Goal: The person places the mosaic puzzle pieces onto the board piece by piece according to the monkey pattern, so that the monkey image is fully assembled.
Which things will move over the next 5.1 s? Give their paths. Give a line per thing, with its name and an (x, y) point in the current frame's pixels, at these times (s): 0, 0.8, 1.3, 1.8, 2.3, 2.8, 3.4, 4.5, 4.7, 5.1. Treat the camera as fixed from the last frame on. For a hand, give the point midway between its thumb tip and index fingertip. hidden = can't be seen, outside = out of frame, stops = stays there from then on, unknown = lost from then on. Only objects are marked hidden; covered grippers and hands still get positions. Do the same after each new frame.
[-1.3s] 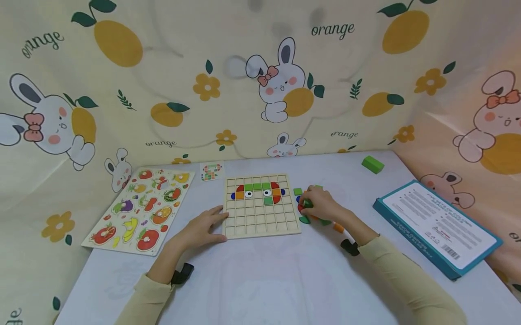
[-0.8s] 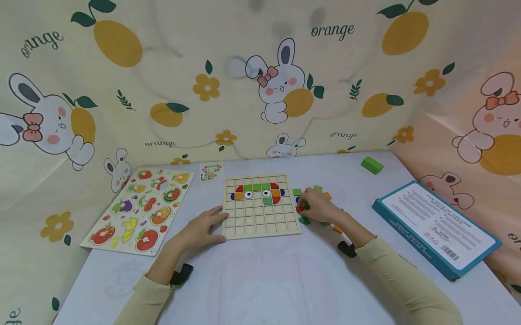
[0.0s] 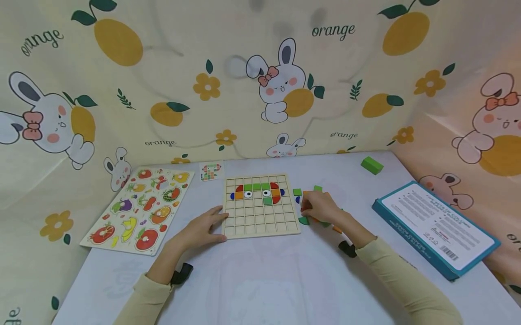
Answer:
light green square tile: (317, 189) (317, 189) (317, 189) (317, 189) (317, 189) (317, 189) (317, 189) (317, 188) (316, 187) (283, 186)
right hand: (306, 212) (251, 200) (242, 201) (245, 208) (243, 217) (242, 218) (272, 214) (322, 189) (321, 186) (288, 185)

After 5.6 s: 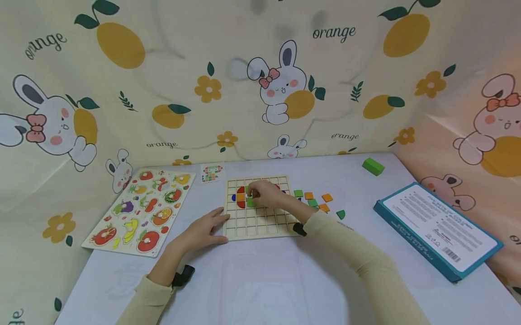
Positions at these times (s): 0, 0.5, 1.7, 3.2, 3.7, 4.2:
orange square tile: (340, 229) (340, 229) (340, 229) (338, 227) (321, 222) (254, 207)
right hand: (256, 199) (252, 202) (254, 215) (339, 227) (323, 221) (258, 206)

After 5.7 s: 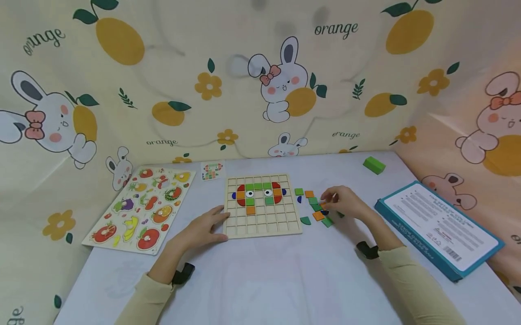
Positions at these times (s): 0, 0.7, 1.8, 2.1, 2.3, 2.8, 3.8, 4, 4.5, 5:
green quarter-circle tile: (341, 214) (344, 212) (254, 199) (241, 205) (241, 209) stops
right hand: (326, 204) (344, 212) (258, 197) (247, 204) (245, 206) (245, 209) (255, 207) (272, 207) (326, 209) (321, 216)

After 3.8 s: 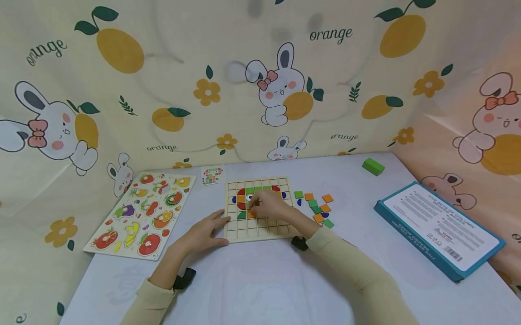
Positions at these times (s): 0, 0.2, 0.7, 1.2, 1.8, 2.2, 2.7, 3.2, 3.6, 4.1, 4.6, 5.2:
orange square tile: (318, 218) (318, 218) (318, 218) (318, 219) (320, 219) (315, 216) (264, 211) stops
right hand: (256, 210) (272, 210) (326, 211) (321, 218) (323, 220) (317, 218) (270, 209) (263, 210) (263, 211) (264, 209) (312, 201) (334, 227)

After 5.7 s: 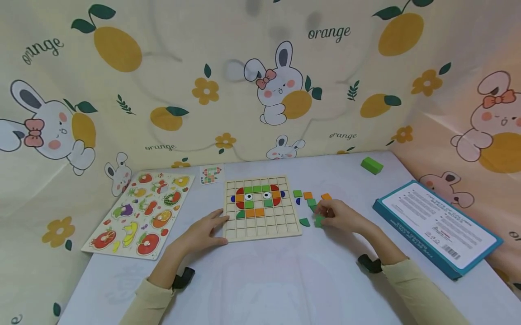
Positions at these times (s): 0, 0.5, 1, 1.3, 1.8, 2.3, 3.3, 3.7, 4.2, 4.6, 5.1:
green square tile: (319, 221) (260, 217) (250, 221) stops
light green square tile: (297, 193) (297, 193) (297, 193) (297, 193) (297, 193) (297, 193) (297, 193) (297, 193) (294, 192) (259, 205) (239, 222)
right hand: (322, 218) (265, 213) (255, 219) (256, 220) (255, 220) (256, 221) (303, 193) (303, 192) (298, 187) (263, 202) (243, 219)

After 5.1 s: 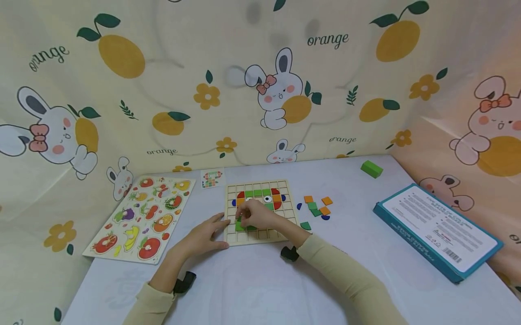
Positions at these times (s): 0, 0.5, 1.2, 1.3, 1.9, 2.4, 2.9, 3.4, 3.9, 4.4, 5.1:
right hand: (244, 223) (245, 225) (244, 226) (244, 228) (245, 244) (251, 250) (302, 212) (327, 205) (328, 209) stops

